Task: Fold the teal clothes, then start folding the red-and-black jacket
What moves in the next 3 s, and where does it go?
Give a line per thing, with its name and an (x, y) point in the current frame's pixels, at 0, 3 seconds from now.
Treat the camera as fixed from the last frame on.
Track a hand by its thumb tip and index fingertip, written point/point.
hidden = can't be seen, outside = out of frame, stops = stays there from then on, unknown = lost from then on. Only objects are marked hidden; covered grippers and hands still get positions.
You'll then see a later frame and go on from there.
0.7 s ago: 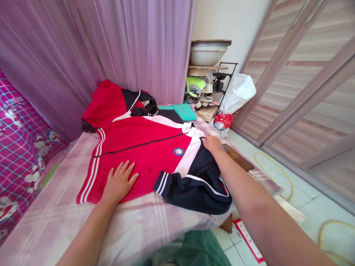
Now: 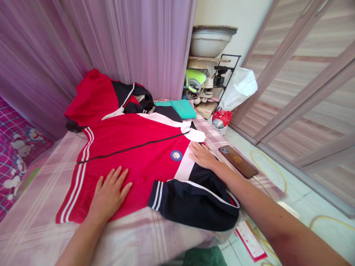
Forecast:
red, black and white zip jacket: (145, 159) (142, 148)
left hand: (128, 184)/(127, 170) (82, 110)/(76, 109)

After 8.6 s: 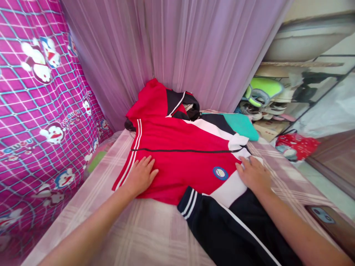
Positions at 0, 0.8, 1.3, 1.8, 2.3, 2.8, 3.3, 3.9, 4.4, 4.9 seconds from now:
left hand: (154, 168)/(154, 158) (125, 177)/(123, 176) (123, 177)/(119, 176) (124, 177)/(118, 183) (119, 178)/(117, 180) (123, 178)/(119, 183) (146, 181)/(147, 171) (153, 195)/(151, 186) (154, 198)/(154, 190) (149, 191)/(150, 193)
right hand: (238, 164)/(240, 157) (227, 178)/(225, 170) (228, 178)/(225, 171) (229, 178)/(227, 171) (229, 178)/(226, 172) (229, 179)/(226, 172) (229, 179)/(226, 172) (233, 205)/(231, 207) (228, 223)/(238, 226) (223, 200)/(218, 200)

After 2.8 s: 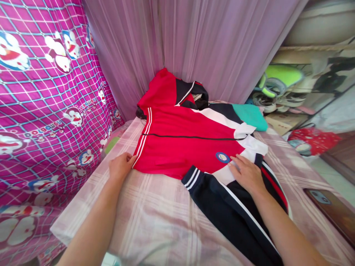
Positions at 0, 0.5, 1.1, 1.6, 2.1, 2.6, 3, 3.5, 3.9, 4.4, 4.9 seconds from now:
left hand: (135, 156)/(132, 161) (155, 159)/(155, 152) (161, 169)/(159, 163) (161, 172)/(161, 167) (157, 166)/(158, 169) (147, 170)/(147, 169) (142, 163)/(143, 164) (146, 171)/(142, 173) (174, 167)/(174, 155) (172, 171)/(170, 155) (169, 171)/(168, 156)
right hand: (230, 163)/(229, 158) (231, 163)/(229, 158) (230, 180)/(229, 183) (225, 193)/(233, 196) (222, 175)/(218, 176) (211, 183)/(209, 186) (216, 183)/(215, 188) (213, 191)/(214, 196) (187, 165)/(188, 151) (182, 164)/(184, 150) (182, 160)/(184, 151)

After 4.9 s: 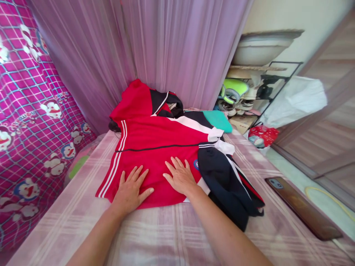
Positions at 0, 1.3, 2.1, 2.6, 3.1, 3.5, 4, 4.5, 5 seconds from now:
left hand: (151, 188)/(148, 170) (143, 180)/(144, 173) (141, 180)/(143, 175) (140, 182)/(143, 175) (143, 187)/(144, 176) (143, 185)/(144, 176) (143, 181)/(144, 175) (138, 184)/(142, 179) (138, 186)/(141, 180)
right hand: (163, 173)/(165, 162) (180, 187)/(179, 177) (181, 188)/(180, 177) (185, 186)/(180, 179) (188, 186)/(182, 183) (182, 192)/(177, 186) (182, 189)/(177, 185) (182, 192)/(177, 187) (184, 195)/(177, 190)

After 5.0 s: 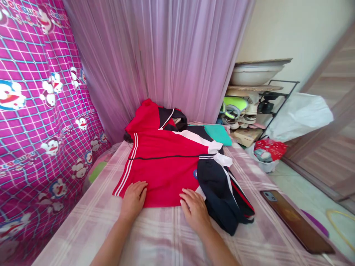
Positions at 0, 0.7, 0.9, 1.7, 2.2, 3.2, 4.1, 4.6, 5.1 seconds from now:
right hand: (183, 201)/(178, 196) (182, 209)/(177, 200) (180, 211)/(176, 202) (182, 203)/(181, 206) (183, 200)/(181, 203) (248, 202)/(241, 201) (265, 213)/(260, 205) (235, 211)/(231, 209) (230, 200)/(226, 199)

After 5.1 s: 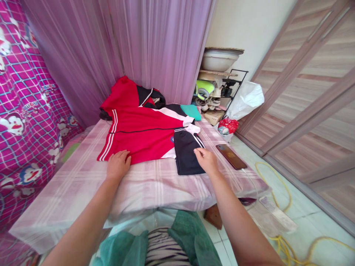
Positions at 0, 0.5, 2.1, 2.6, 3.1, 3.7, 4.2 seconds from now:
right hand: (195, 150)/(193, 151) (196, 145)/(197, 146) (199, 134)/(198, 138) (203, 143)/(204, 138) (184, 146)/(184, 142) (195, 144)/(197, 140) (169, 137)/(169, 133)

